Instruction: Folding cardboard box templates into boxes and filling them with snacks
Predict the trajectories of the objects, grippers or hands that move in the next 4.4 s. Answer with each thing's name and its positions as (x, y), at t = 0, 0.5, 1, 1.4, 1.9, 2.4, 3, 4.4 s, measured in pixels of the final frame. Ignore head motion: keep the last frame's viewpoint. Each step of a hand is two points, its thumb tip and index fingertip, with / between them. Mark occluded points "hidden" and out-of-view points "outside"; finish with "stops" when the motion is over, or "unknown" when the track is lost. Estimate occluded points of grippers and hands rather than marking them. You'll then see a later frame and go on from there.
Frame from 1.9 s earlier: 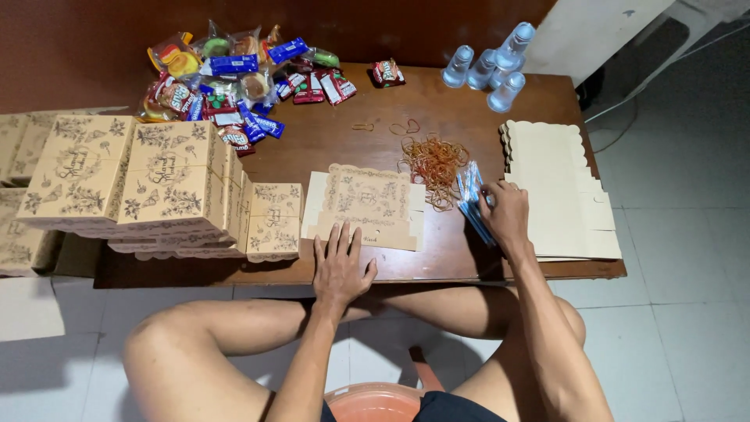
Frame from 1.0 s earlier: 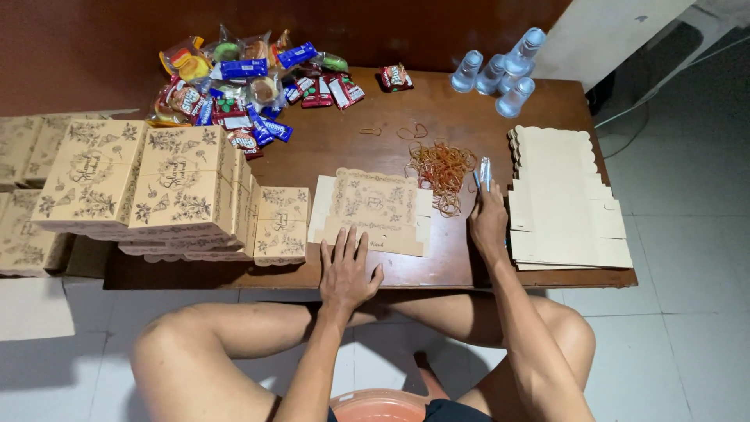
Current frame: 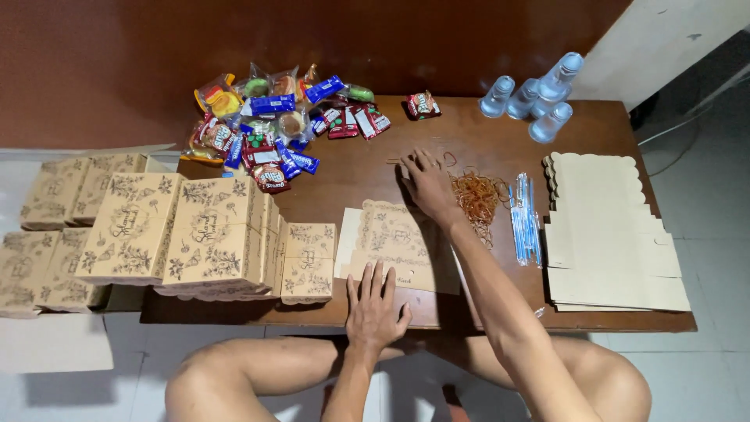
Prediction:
small bunch of rubber bands: (417, 161) (433, 157) (435, 164) (458, 176) hidden hidden hidden hidden
left hand: (407, 306)/(393, 270) (407, 308)/(392, 269) (406, 307)/(392, 268) (407, 306)/(392, 267) (407, 306)/(392, 267) (407, 307)/(393, 268) (408, 307)/(395, 269) (402, 335)/(387, 299)
right hand: (404, 179)/(400, 159) (418, 167)/(415, 161) (432, 165)/(432, 169) (462, 178)/(457, 180) (423, 164)/(423, 162) (428, 165)/(424, 170) (461, 224)/(458, 215) (426, 283)/(443, 282)

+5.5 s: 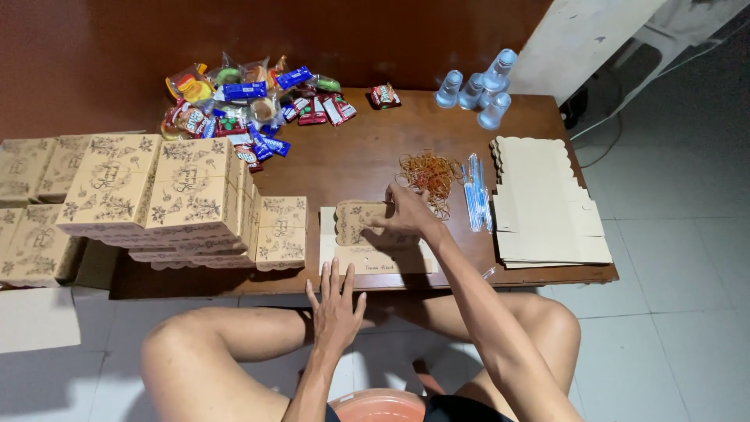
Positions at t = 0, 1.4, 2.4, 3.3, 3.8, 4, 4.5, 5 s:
printed cardboard box template: (373, 243) (376, 257) (373, 235) (366, 235) (374, 252) (375, 261) stops
left hand: (364, 294)/(352, 264) (328, 293)/(337, 270) (385, 263)/(374, 237) (377, 265)/(366, 253) (390, 288)/(372, 292) (391, 315)/(389, 306) (386, 263)/(381, 234) (379, 270)/(382, 240)
right hand: (368, 224)/(388, 202) (402, 324)/(396, 318) (380, 217)/(381, 200) (395, 199)/(392, 196) (395, 282)/(391, 278) (395, 290)/(393, 283) (386, 289)/(385, 270) (344, 268)/(360, 234)

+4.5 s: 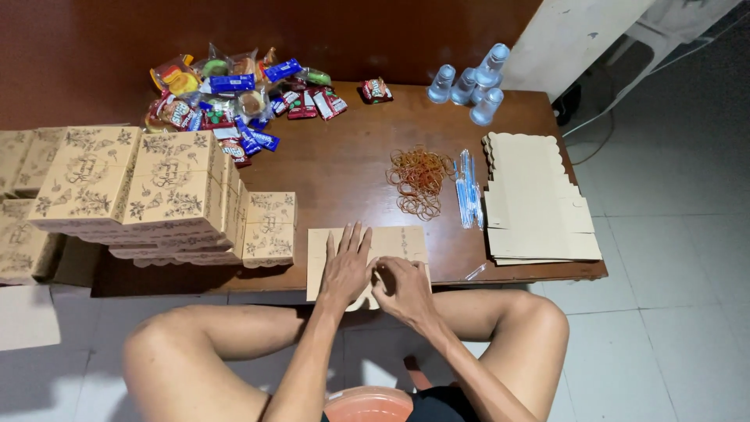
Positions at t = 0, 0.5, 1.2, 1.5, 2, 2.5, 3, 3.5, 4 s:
printed cardboard box template: (368, 263) (370, 259) (376, 263) (378, 263) (374, 265) (377, 262) (367, 263) (363, 260) (390, 229)
left hand: (375, 260)/(370, 231) (369, 267)/(372, 237) (372, 258)/(357, 230) (379, 253)/(368, 229) (363, 252)/(350, 228) (366, 254)/(344, 231) (347, 293)/(340, 266) (333, 287)/(312, 262) (366, 296)/(355, 268)
right hand: (375, 286)/(375, 267) (332, 265)/(349, 231) (385, 260)/(409, 230) (392, 256)/(408, 230) (394, 256)/(408, 229) (387, 261)/(409, 230) (379, 309)/(377, 254) (402, 245)/(400, 244) (449, 215)/(459, 206)

